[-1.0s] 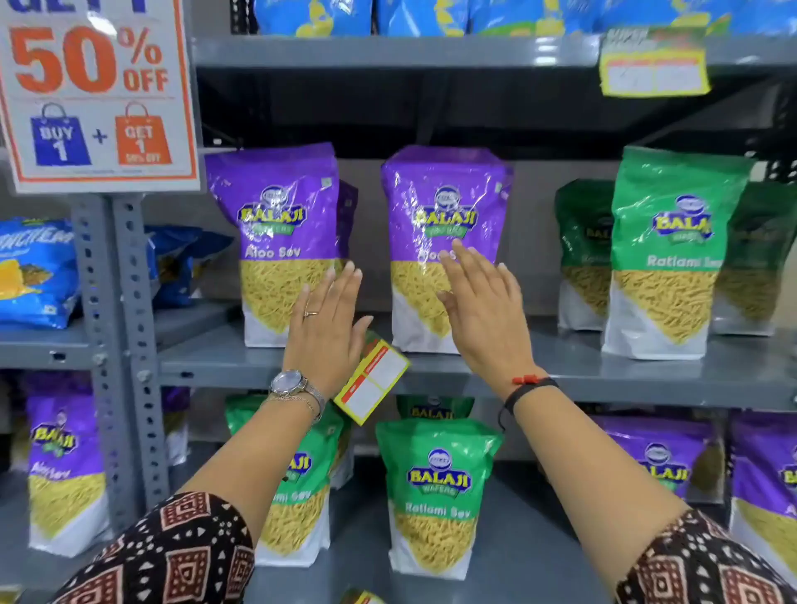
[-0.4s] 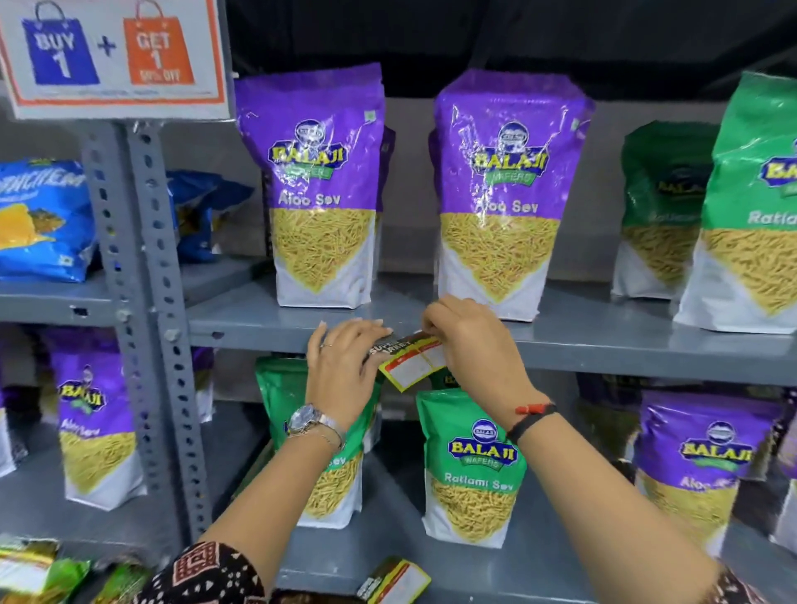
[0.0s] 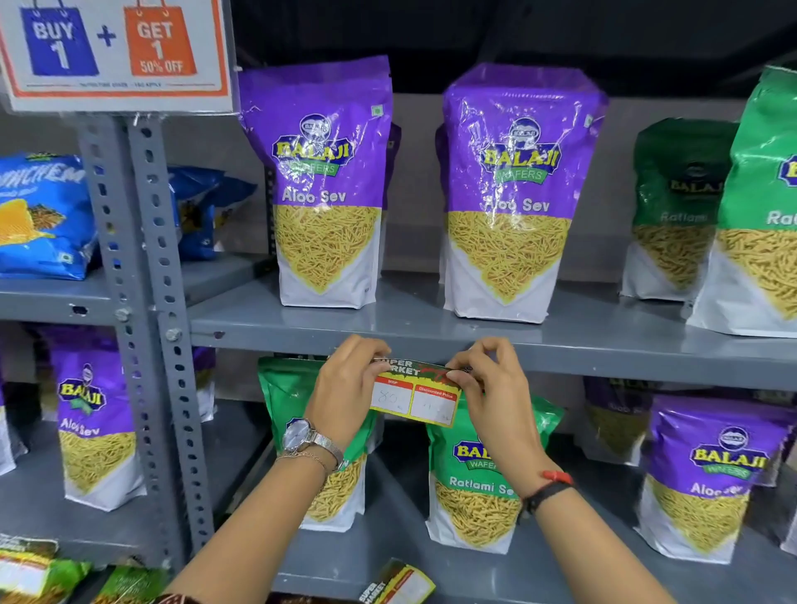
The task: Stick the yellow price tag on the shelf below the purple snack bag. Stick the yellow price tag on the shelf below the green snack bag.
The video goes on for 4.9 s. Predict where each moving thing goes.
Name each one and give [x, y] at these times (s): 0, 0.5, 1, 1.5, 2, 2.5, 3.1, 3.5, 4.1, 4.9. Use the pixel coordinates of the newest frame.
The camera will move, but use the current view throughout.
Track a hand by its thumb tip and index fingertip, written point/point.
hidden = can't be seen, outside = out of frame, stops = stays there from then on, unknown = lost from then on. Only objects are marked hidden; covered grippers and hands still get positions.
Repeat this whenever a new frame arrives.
yellow price tag: [415, 392] [410, 383] [413, 366] stops
yellow price tag: [400, 585] [400, 585] [400, 585] [400, 585] [400, 585] [383, 594] outside outside outside outside
left hand: [375, 362]/[383, 359] [365, 362]/[378, 360] [371, 337]/[376, 337] [370, 336]/[374, 342] [363, 337]/[356, 326] [357, 596]/[360, 570] outside/[364, 582] outside [357, 588]/[360, 595] [387, 564]/[371, 569]
right hand: [460, 371]/[451, 373] [449, 353]/[445, 359] [452, 333]/[451, 338] [450, 342]/[448, 349] [454, 351]/[466, 342] [409, 589]/[394, 575] outside/[412, 591] outside [426, 599]/outside [458, 600]/[468, 591]

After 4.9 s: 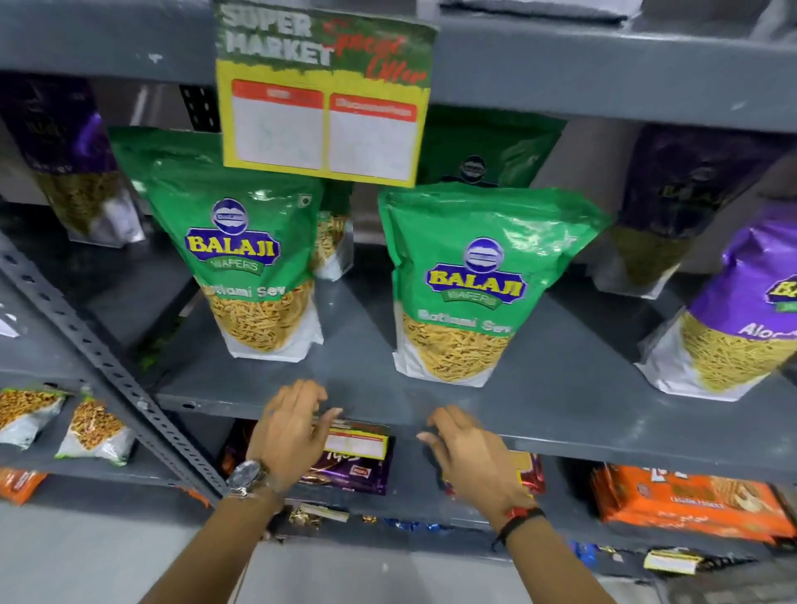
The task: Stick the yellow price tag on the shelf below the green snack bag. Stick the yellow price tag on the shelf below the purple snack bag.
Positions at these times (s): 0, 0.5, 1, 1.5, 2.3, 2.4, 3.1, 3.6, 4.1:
left hand: [338, 400]/[320, 405] [717, 446]/[693, 423] outside [778, 493]/[794, 494] [784, 472]/outside [781, 465]/outside outside outside outside
right hand: [421, 432]/[433, 424] outside outside outside outside outside unknown

